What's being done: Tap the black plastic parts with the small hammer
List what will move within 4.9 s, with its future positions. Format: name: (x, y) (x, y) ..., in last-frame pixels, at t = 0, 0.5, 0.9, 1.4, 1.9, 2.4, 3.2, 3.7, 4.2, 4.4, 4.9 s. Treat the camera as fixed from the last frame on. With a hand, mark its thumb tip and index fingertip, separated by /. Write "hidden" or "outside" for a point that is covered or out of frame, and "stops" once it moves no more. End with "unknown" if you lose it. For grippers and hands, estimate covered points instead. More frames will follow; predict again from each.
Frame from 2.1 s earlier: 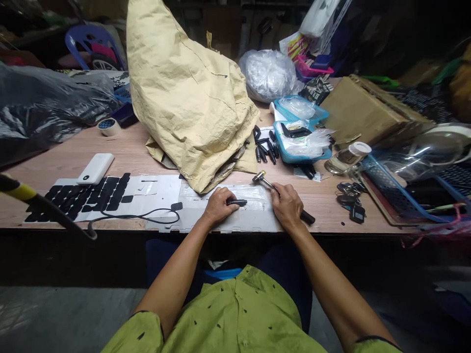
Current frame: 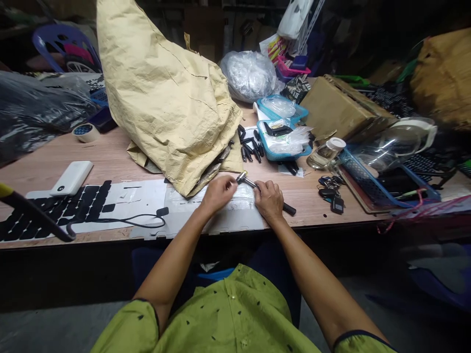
small hammer: (263, 193) (264, 194) (264, 194) (256, 204) (245, 213) (246, 215) (261, 189) stops
black plastic part: hidden hidden (228, 184) (227, 203) (225, 203) (225, 204) (239, 227) hidden hidden hidden hidden
left hand: (235, 186)/(236, 187) (211, 165)/(214, 161) (224, 188)/(224, 185) (224, 207)/(224, 203) (223, 208)/(223, 203) (224, 207)/(224, 203) (233, 231)/(235, 227) (221, 257)/(226, 246) (210, 176)/(215, 177) (190, 174)/(195, 169) (199, 178)/(202, 174)
right hand: (256, 189)/(253, 184) (256, 189)/(253, 185) (255, 189)/(253, 184) (255, 203)/(249, 199) (244, 215)/(237, 209) (247, 215)/(241, 210) (253, 184)/(250, 181) stops

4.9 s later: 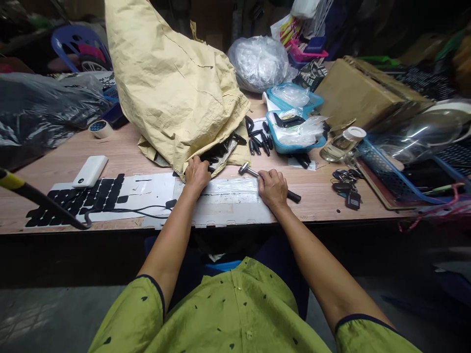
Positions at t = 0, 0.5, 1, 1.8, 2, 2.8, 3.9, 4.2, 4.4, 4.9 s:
small hammer: (268, 182) (268, 182) (257, 199) (254, 206) (266, 193) (264, 185) (265, 187) (265, 188) (262, 186) (258, 192)
black plastic part: hidden (230, 196) (229, 196) (229, 197) (230, 196) (247, 241) hidden hidden hidden hidden
black plastic part: (239, 139) (239, 139) (239, 139) (239, 139) (239, 139) (239, 139) (254, 164) (249, 163) (226, 190) (226, 190)
left hand: (206, 172)/(209, 168) (232, 199)/(232, 195) (229, 199)/(229, 195) (229, 199)/(229, 195) (228, 199)/(229, 195) (245, 244)/(246, 239) (253, 166)/(254, 162) (245, 169)/(244, 166) (226, 192)/(226, 188) (225, 194)/(226, 190)
right hand: (259, 178)/(257, 175) (259, 178)/(256, 175) (256, 197)/(249, 192) (254, 206)/(248, 201) (259, 190)/(254, 185) (255, 182)/(252, 179) (254, 182)/(251, 178) (254, 182)/(251, 179) (254, 182)/(252, 179) (256, 190)/(251, 187)

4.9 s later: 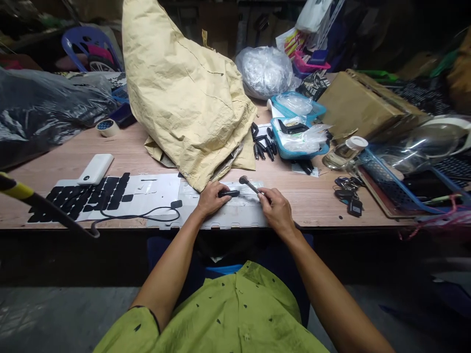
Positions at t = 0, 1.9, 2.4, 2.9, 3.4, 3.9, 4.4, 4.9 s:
small hammer: (262, 196) (268, 187) stops
right hand: (260, 194)/(254, 191) (260, 182)/(257, 180) stops

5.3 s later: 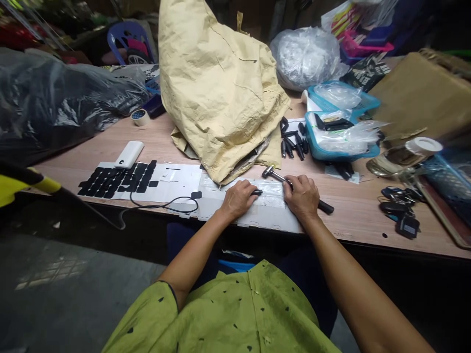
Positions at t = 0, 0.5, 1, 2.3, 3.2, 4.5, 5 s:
small hammer: (294, 189) (297, 188) (278, 204) (297, 188) stops
left hand: (257, 196)/(258, 192) (253, 194)/(253, 189) (254, 194)/(255, 190) (252, 193)/(252, 190) (252, 253)/(253, 248) (226, 169)/(229, 165) (251, 201)/(253, 195)
right hand: (287, 183)/(284, 180) (287, 183)/(284, 180) (276, 203)/(269, 196) (288, 182)/(284, 177) stops

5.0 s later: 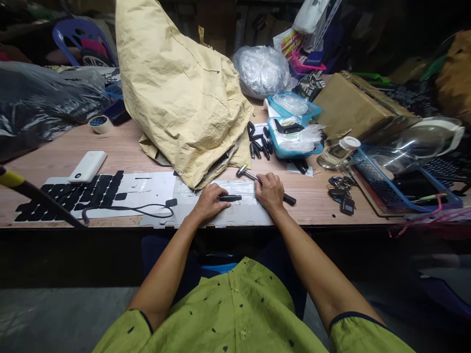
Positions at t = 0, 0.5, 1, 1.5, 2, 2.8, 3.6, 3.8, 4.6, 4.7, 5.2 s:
small hammer: (265, 185) (257, 204) (248, 212) (252, 213) (265, 191) (263, 190) (262, 191) (262, 190) (263, 189) (264, 191) (249, 208)
left hand: (228, 203)/(228, 197) (226, 202)/(227, 199) (227, 202)/(227, 200) (228, 202)/(228, 200) (227, 202)/(227, 199) (219, 250)/(224, 237) (214, 152)/(213, 151) (229, 148)/(220, 146) (227, 202)/(227, 196) stops
right hand: (257, 181)/(254, 178) (256, 202)/(249, 197) (246, 214)/(238, 203) (252, 213)/(244, 203) (257, 185)/(253, 180) (255, 185)/(252, 181) (255, 185)/(251, 182) (255, 185)/(250, 181) (255, 184)/(251, 180) (257, 184)/(252, 180) (248, 209)/(240, 203)

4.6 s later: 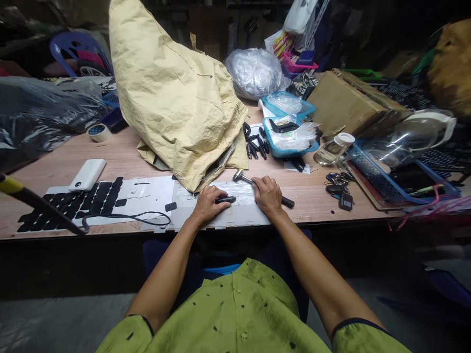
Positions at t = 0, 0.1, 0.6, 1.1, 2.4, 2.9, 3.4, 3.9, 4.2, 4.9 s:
small hammer: (262, 189) (263, 191) (249, 209) (252, 208) (265, 188) stops
black plastic part: hidden hidden hidden hidden hidden hidden hidden hidden (226, 174) (224, 197)
left hand: (227, 203)/(227, 197) (227, 203)/(227, 198) (229, 201)/(229, 197) (230, 201)/(230, 198) (231, 248)/(233, 245) (231, 254)/(234, 251) (222, 173)/(224, 177) (219, 161)/(217, 160) (225, 179)/(224, 176) (223, 199)/(222, 196)
right hand: (254, 184)/(250, 181) (256, 184)/(251, 181) (247, 209)/(239, 204) (251, 209)/(243, 203) (256, 183)/(253, 180) stops

